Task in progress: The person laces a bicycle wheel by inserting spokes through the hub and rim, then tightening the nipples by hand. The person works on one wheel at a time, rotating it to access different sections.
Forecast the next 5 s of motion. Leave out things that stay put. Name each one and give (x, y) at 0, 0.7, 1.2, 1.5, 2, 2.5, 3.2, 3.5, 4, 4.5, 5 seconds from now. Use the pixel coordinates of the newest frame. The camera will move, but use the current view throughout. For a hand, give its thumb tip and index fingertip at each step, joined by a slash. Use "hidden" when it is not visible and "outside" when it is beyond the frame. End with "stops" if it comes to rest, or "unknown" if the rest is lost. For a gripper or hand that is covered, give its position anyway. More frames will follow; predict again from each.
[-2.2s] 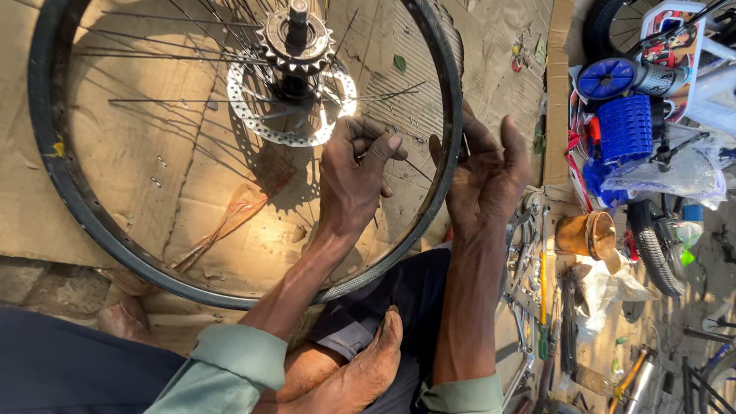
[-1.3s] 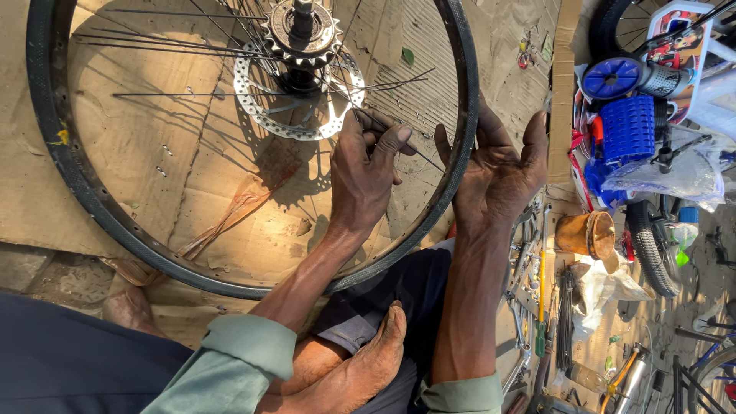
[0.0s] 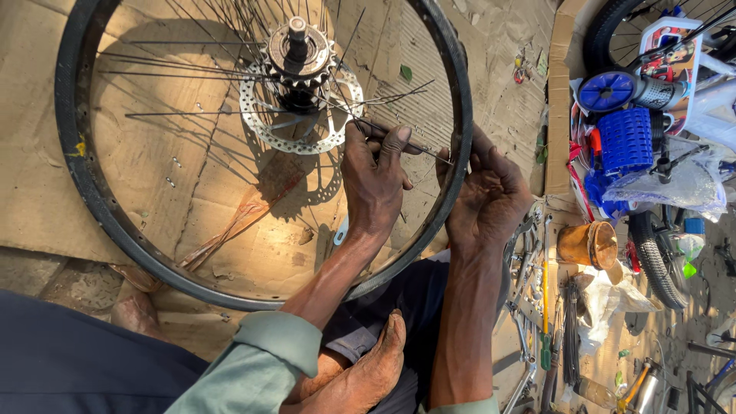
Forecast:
black bicycle wheel with hub, disc rotor and loose spokes: (290, 90) (298, 86) (299, 83) (298, 85) (296, 86) (297, 81) (301, 94) (306, 98) (363, 120) (354, 121) (348, 122)
left hand: (405, 128)/(386, 138) (414, 127)/(390, 134) (416, 127)/(392, 131) (416, 127)/(393, 134) (399, 140)/(405, 164) (418, 163)/(411, 180) (428, 178)/(412, 159) (425, 172)/(413, 159) (442, 169)/(431, 160) (433, 172)/(420, 164) (427, 165)/(417, 156)
right hand: (501, 153)/(470, 126) (500, 157)/(483, 131) (498, 161)/(484, 138) (496, 161)/(481, 135) (471, 125)/(464, 115) (475, 141)/(462, 129) (479, 117)/(465, 111) (511, 200)/(508, 190) (498, 392)/(498, 384) (477, 340)/(486, 343) (496, 318)/(494, 313)

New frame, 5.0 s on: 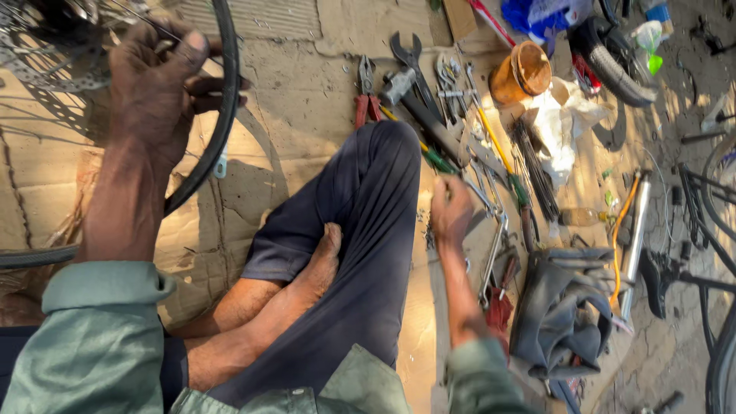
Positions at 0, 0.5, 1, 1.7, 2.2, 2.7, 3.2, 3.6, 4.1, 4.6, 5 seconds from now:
black bicycle wheel with hub, disc rotor and loose spokes: (48, 23) (2, 15) outside outside outside (16, 10) (4, 4) (5, 8) (2, 6) (29, 21) (6, 19)
handful of small silver spoke nipples: hidden hidden hidden hidden (306, 47) hidden hidden hidden hidden hidden (275, 118)
left hand: (200, 38)/(195, 37) (195, 31)/(182, 29) (192, 39)/(178, 32) (191, 43)/(181, 41) (202, 44)/(192, 43) (196, 41)/(185, 42) (193, 43)/(182, 44) (195, 42)/(185, 42) (185, 36)/(181, 43) (183, 42)/(162, 28) (188, 38)/(165, 26)
right hand: (439, 183)/(439, 180) (425, 221)/(433, 215) (425, 226)/(431, 221) (482, 187)/(477, 179) (291, 10)/(285, 9) outside outside outside outside (250, 107)/(240, 82) (274, 91)/(271, 83)

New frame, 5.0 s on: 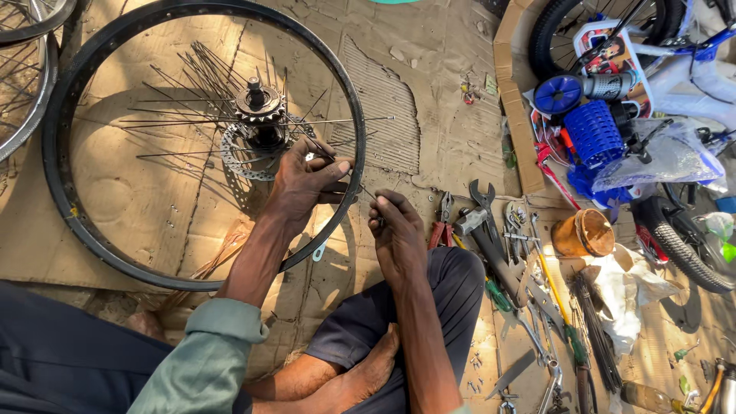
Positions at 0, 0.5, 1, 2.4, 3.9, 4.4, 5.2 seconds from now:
black bicycle wheel with hub, disc rotor and loose spokes: (247, 136) (249, 135) (247, 132) (257, 130) (275, 131) (268, 130) (259, 132)
left hand: (345, 163)/(332, 153) (344, 164)/(330, 151) (344, 163)/(329, 150) (338, 145)/(333, 144) (311, 143)/(319, 156) (251, 151)/(269, 142) (303, 162)/(317, 167)
right hand: (383, 204)/(381, 197) (382, 206)/(382, 198) (392, 193)/(374, 195) (342, 203)/(382, 172) (363, 199)/(386, 163) (362, 196)/(385, 160) (364, 192)/(384, 154)

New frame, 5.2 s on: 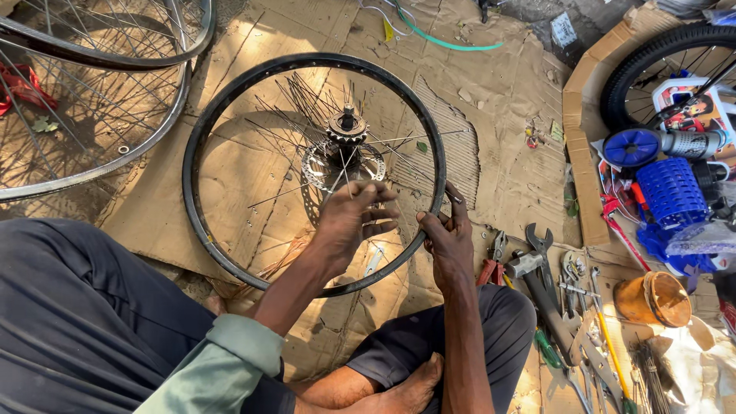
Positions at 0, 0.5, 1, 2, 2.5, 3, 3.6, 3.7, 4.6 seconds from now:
handful of small silver spoke nipples: hidden hidden (458, 220) (455, 248) (454, 241) hidden hidden hidden hidden
left hand: (370, 182)/(379, 188) (415, 208)/(419, 218) (427, 200)/(429, 206) (433, 200)/(428, 210) (421, 192)/(411, 201) (418, 190)/(407, 201) stops
right hand: (419, 215)/(440, 184) (432, 205)/(445, 178) (457, 188)/(450, 179) (467, 223)/(459, 220) (455, 222)/(456, 214) (447, 214)/(443, 208) (448, 215)/(451, 212) (450, 211)/(450, 207) (452, 204)/(447, 203)

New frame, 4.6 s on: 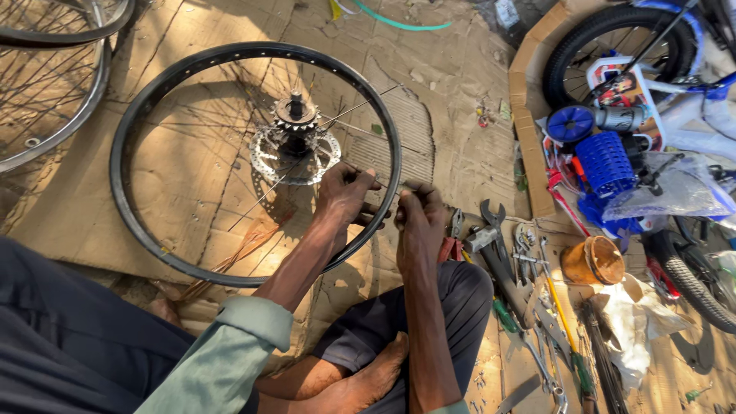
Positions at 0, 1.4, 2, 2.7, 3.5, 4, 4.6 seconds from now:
left hand: (372, 174)/(365, 179) (384, 181)/(376, 184) (390, 183)/(383, 185) (384, 179)/(377, 181) (385, 180)/(376, 182) (374, 162)/(376, 176) (344, 155)/(338, 154)
right hand: (411, 185)/(407, 183) (427, 208)/(429, 196) (415, 214)/(414, 210) (403, 200)/(402, 196) (406, 187)/(408, 186) (404, 195)/(403, 196) (381, 197)/(376, 206)

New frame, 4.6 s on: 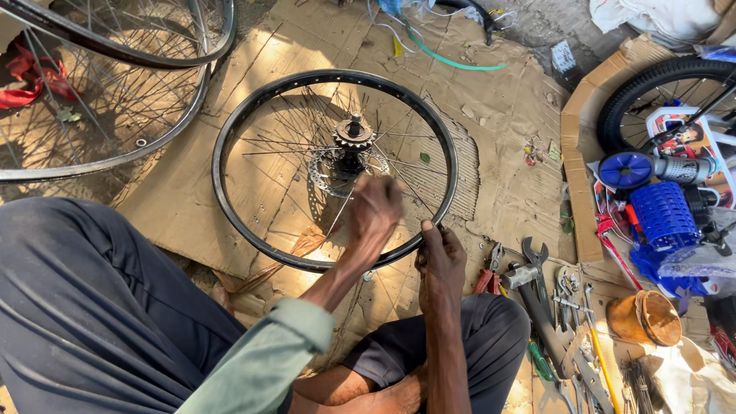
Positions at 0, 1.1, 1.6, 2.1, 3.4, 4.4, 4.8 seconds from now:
black bicycle wheel with hub, disc rotor and loose spokes: (345, 163) (372, 157) (393, 176) (390, 160) (373, 155) (350, 156) (344, 162)
left hand: (397, 181)/(392, 180) (423, 358)/(457, 349) (437, 371)/(485, 371) (374, 198)/(382, 166) (344, 155)/(344, 152) (374, 203)/(383, 194) (423, 209)/(427, 224)
right hand: (430, 224)/(423, 232) (462, 210)/(456, 219) (470, 220)/(461, 225) (472, 212)/(466, 215) (469, 210)/(463, 206) (458, 202)/(452, 193) (456, 197)/(449, 201)

